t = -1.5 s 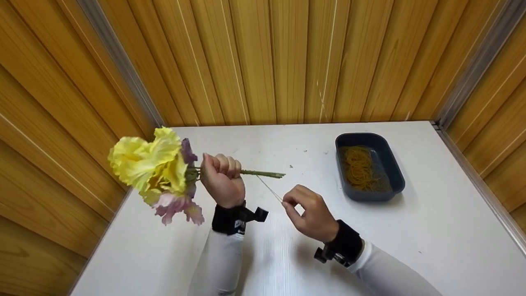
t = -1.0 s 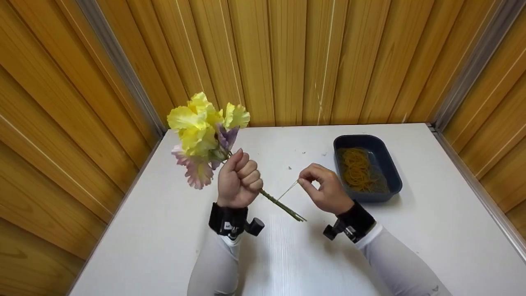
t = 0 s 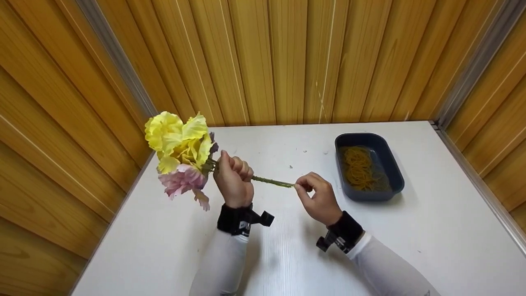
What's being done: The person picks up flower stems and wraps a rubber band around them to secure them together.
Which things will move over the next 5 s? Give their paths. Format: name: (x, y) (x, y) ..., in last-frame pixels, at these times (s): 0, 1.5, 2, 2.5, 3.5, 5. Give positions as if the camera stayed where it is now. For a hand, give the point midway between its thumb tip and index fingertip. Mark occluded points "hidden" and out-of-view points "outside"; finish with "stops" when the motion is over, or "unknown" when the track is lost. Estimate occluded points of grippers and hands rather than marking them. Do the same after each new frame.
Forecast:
bunch of yellow and pink flowers: (206, 166) (235, 154) (233, 156) (230, 155) (237, 146) hidden
yellow rubber band: (277, 183) (288, 198) (286, 200) (283, 196) (281, 197) hidden
left hand: (230, 164) (257, 165) (256, 164) (253, 163) (266, 162) unknown
right hand: (300, 189) (297, 194) (301, 198) (299, 211) (294, 208) unknown

